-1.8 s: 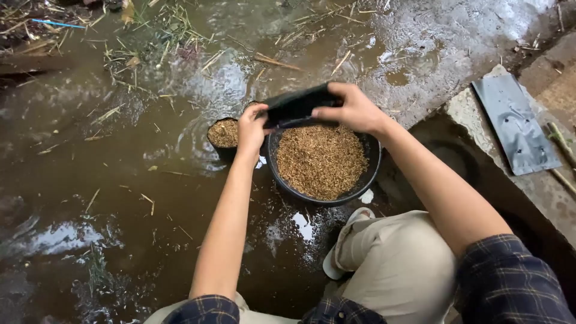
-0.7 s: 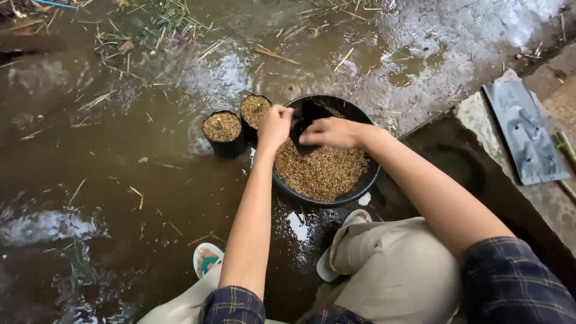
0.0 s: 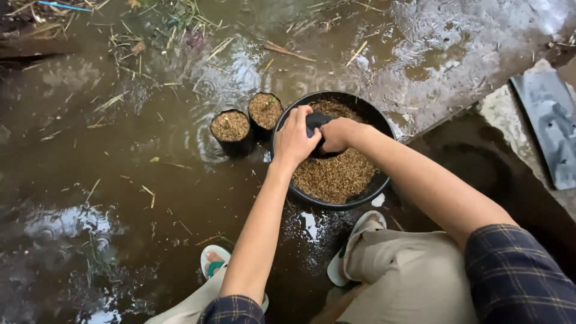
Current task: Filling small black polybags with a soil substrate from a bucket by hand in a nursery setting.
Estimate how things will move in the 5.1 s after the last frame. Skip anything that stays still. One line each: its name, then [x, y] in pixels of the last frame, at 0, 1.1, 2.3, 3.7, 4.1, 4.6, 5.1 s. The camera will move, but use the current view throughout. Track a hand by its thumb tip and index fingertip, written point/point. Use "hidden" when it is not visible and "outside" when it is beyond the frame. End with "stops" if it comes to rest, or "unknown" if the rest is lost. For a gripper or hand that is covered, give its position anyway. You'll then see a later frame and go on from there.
black polybag: [318, 131] [317, 125] [299, 126] [294, 124] [298, 128] [303, 127] [303, 120]
left hand: [315, 131]/[310, 114] [301, 141]/[303, 108] [272, 139]/[278, 113] [266, 140]/[272, 112] [272, 142]/[276, 115] [274, 142]/[283, 115] [284, 141]/[283, 109]
right hand: [323, 152]/[329, 142] [327, 150]/[323, 143] [321, 130]/[335, 110] [324, 150]/[337, 128] [322, 159]/[326, 141] [337, 153]/[332, 141] [333, 119]/[321, 105]

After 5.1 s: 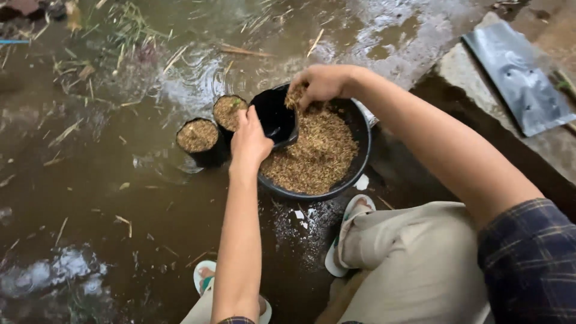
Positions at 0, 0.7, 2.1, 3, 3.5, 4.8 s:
black polybag: [275, 117] [284, 125] [280, 124] stops
left hand: [259, 142]/[251, 109] [273, 142]/[257, 109] [270, 145]/[254, 112] [249, 138]/[249, 121] [256, 141]/[257, 122] [252, 145]/[248, 125]
right hand: [303, 110]/[288, 99] [279, 110]/[270, 99] [284, 108]/[274, 101] [293, 101]/[292, 96] [299, 119]/[307, 111] [308, 88]/[307, 86]

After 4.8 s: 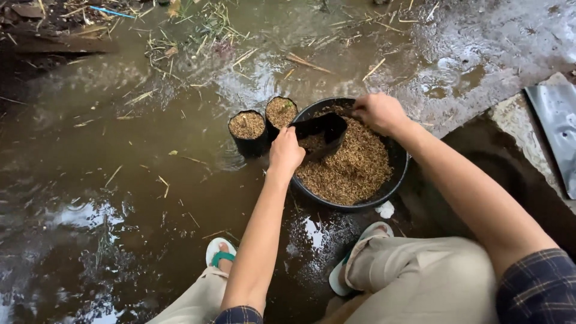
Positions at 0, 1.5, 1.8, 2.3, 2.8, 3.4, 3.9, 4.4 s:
black polybag: [320, 136] [327, 146] [331, 143] [333, 147] [332, 151] [326, 144] [325, 142] [326, 148]
left hand: [290, 149]/[292, 131] [301, 158]/[307, 121] [302, 162]/[311, 124] [314, 165]/[313, 126] [303, 161]/[315, 124] [297, 151]/[305, 127] [295, 149]/[304, 123] [301, 145]/[306, 123]
right hand: [356, 113]/[355, 112] [349, 189]/[353, 177] [364, 157]/[358, 153] [337, 138]/[324, 132] [330, 132]/[325, 129] [353, 126]/[348, 119] [372, 150]/[369, 130] [344, 188]/[339, 176]

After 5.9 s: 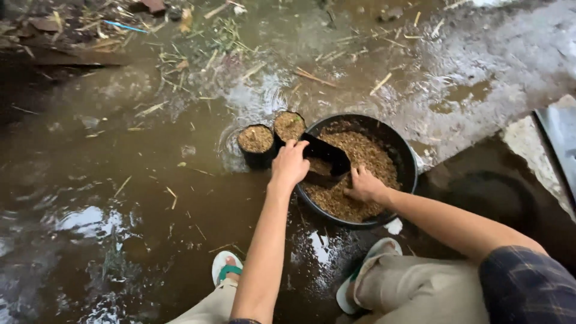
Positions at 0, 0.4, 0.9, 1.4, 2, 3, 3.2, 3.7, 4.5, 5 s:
left hand: [304, 161]/[307, 145] [305, 161]/[303, 143] [303, 161]/[305, 140] [304, 161]/[308, 138] [307, 165]/[311, 143] [313, 169]/[306, 144] [313, 170]/[305, 144] [312, 169]/[302, 144] [305, 169]/[302, 142] [297, 156]/[314, 143]
right hand: [342, 190]/[355, 170] [344, 200]/[344, 176] [347, 202]/[349, 194] [329, 208]/[346, 186] [351, 198]/[351, 192] [321, 148]/[313, 137] [323, 149]/[314, 140] [324, 151]/[317, 149] [325, 150]/[317, 147] [348, 142]/[351, 138]

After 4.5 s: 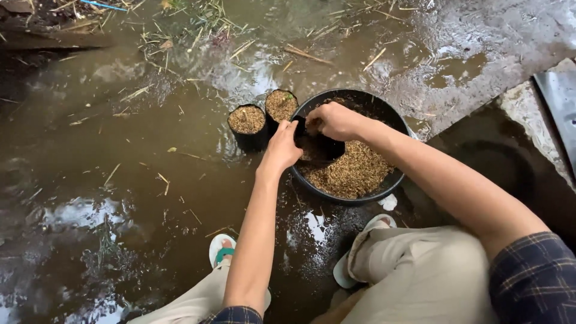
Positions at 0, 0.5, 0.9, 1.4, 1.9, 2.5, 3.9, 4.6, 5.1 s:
black polybag: [320, 144] [315, 138] [326, 142] [318, 143] [323, 145] [326, 133] [316, 137] [326, 142] [323, 141]
left hand: [298, 151]/[294, 123] [289, 137]/[306, 123] [301, 143]/[319, 122] [298, 152]/[302, 130] [297, 145]/[308, 125] [302, 142]/[315, 129] [300, 145]/[306, 114] [305, 149]/[308, 120] [304, 148]/[306, 121]
right hand: [317, 130]/[309, 127] [341, 121]/[344, 117] [330, 132]/[333, 103] [312, 129]/[332, 111] [342, 133]/[348, 130] [360, 107]/[357, 93] [352, 200]/[355, 191] [328, 123]/[317, 110] [325, 127]/[313, 118]

